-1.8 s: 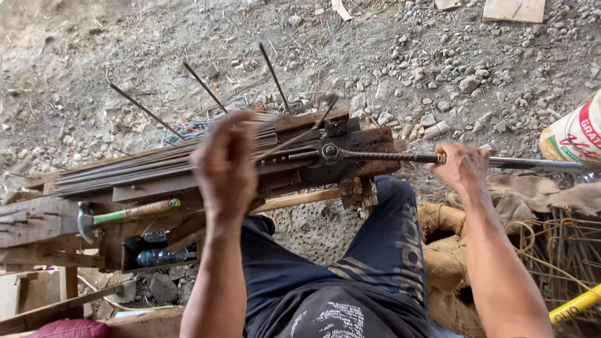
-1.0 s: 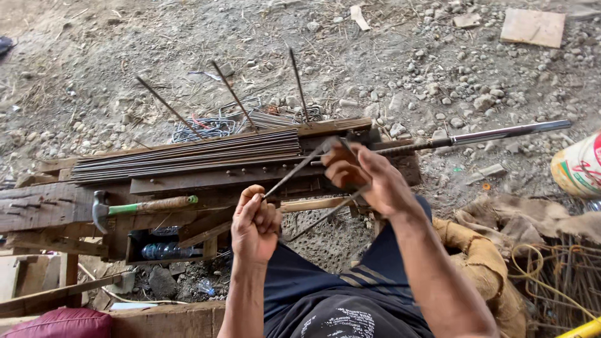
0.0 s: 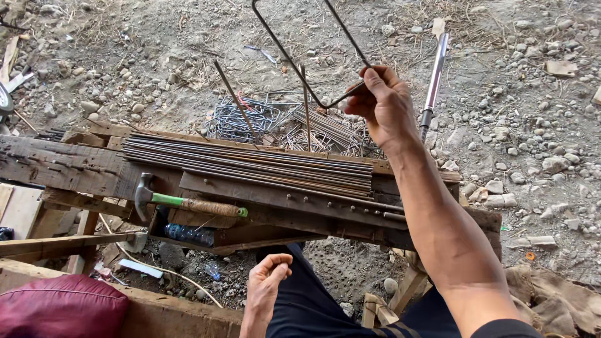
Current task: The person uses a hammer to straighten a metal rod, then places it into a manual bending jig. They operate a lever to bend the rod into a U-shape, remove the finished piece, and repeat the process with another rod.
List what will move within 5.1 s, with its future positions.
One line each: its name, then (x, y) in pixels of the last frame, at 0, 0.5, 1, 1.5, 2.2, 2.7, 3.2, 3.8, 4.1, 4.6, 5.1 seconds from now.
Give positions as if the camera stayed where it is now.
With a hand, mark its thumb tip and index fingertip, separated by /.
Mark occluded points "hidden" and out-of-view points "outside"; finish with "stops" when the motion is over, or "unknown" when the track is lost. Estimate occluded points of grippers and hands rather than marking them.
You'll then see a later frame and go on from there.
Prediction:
claw hammer with green handle: (184, 204) (184, 204) (184, 204) (184, 204) (184, 204) (184, 204) (184, 204) (184, 204) (184, 204) (179, 205) (203, 234)
thin steel rod: hidden hidden hidden hidden (330, 187) (475, 198) (451, 254) (424, 268) (379, 254) (180, 241) (196, 237)
left hand: (287, 265)/(292, 258) (296, 248)/(303, 245) (273, 175)/(275, 167) (282, 156)/(282, 151) (408, 250)/(416, 251) (438, 291)/(447, 285) (444, 317)/(451, 319) (420, 313)/(428, 309) outside outside outside
right hand: (366, 75)/(362, 74) (421, 149)/(411, 141) (511, 240)/(506, 233) (516, 280)/(509, 272) (429, 266)/(426, 249) (510, 257)/(503, 250) (452, 255)/(439, 247) (426, 256)/(406, 253) (331, 262)/(324, 254) (214, 213)/(208, 202) (239, 250)/(236, 235)

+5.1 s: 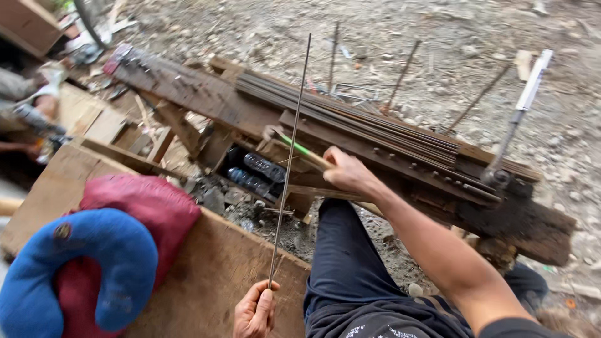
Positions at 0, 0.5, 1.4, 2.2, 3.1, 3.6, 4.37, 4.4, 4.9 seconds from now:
claw hammer with green handle: (308, 153) outside outside outside outside outside outside outside outside
thin steel rod: (290, 161) (447, 243) (429, 249) (462, 243) (474, 247) (440, 248) (498, 274) (506, 277) (552, 287)
left hand: (269, 291)/(279, 286) (351, 286)/(355, 297) (332, 279)/(334, 288) (373, 269)/(372, 269) (390, 269)/(388, 275) (342, 280)/(343, 272) (424, 311)/(419, 318) (438, 312)/(432, 318) (527, 315)/(508, 311)
right hand: (332, 177)/(328, 167) outside outside outside (595, 326)/(579, 325) outside outside outside outside

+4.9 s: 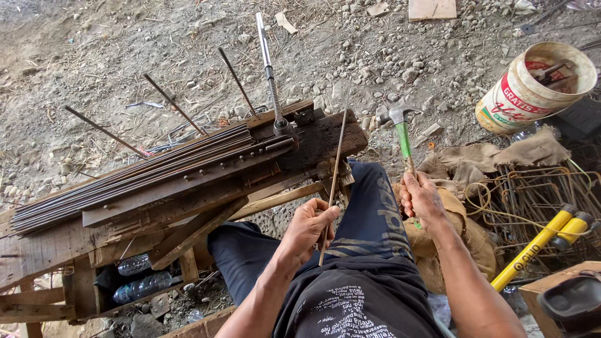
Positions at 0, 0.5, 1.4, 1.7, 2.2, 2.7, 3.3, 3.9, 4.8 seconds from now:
claw hammer with green handle: (408, 158) (376, 142) (58, 253) (68, 252) (74, 246) stops
thin steel rod: (335, 176) (320, 178) (296, 182) (289, 181) (295, 200) (312, 188) (195, 174) (188, 175) (187, 173)
left hand: (337, 206)/(333, 212) (303, 237)/(301, 234) (275, 270)/(280, 264) (268, 269)/(274, 265) (254, 264)/(256, 260) (214, 254)/(219, 246) (97, 210)/(88, 202) (209, 172)/(199, 167) (212, 167)/(200, 167)
right hand: (406, 172)/(402, 183) (378, 166)/(377, 173) (94, 248)/(85, 241) (104, 244)/(80, 244) (324, 114)/(319, 106) (414, 128)/(411, 116) (303, 134)/(307, 126) (302, 136)/(302, 134) (300, 134)/(301, 134)

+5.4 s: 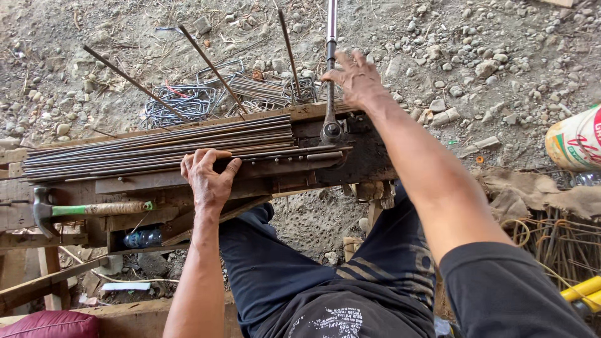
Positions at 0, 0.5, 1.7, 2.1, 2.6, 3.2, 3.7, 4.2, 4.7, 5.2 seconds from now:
long steel bending lever: (332, 52) (428, 75) (480, 173) (479, 227) (475, 232) (315, 57) stops
thin steel rod: (208, 161) (212, 160) (209, 161) (207, 163) (206, 164) (207, 161) (205, 165) (237, 146) (376, 72) (431, 143)
left hand: (241, 162)/(229, 157) (242, 161)/(230, 157) (242, 157)/(231, 153) (242, 158)/(230, 154) (242, 160)/(230, 155) (240, 161)/(227, 156) (239, 161)/(227, 155) (255, 141)/(258, 136) (369, 153)/(362, 121) (229, 197)/(230, 187)
right hand: (357, 91)/(321, 78) (429, 80)/(425, 73) (539, 179)/(519, 172) (451, 223)/(482, 240) (450, 227)/(473, 233) (398, 184)/(406, 173) (341, 166)/(347, 169) (384, 115)/(383, 120) (405, 164)/(402, 153) (437, 154)/(433, 149)

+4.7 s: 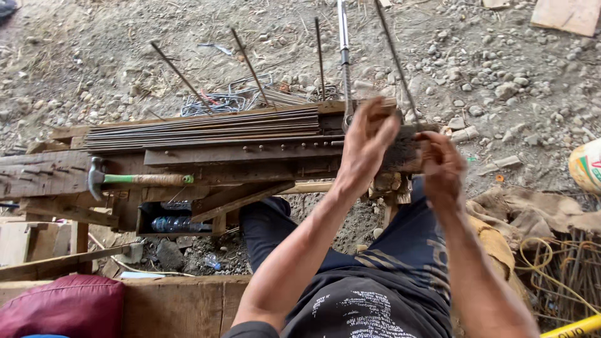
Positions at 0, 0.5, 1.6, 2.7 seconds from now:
thin steel rod: (398, 64) (446, 136) (412, 136) (400, 136)
left hand: (390, 120)/(384, 98) (262, 169)/(262, 162) (279, 153)/(281, 144) (278, 155)/(281, 149)
right hand: (421, 145)/(419, 136) (452, 145)/(449, 143) (431, 143)/(430, 138) (366, 85)/(341, 77)

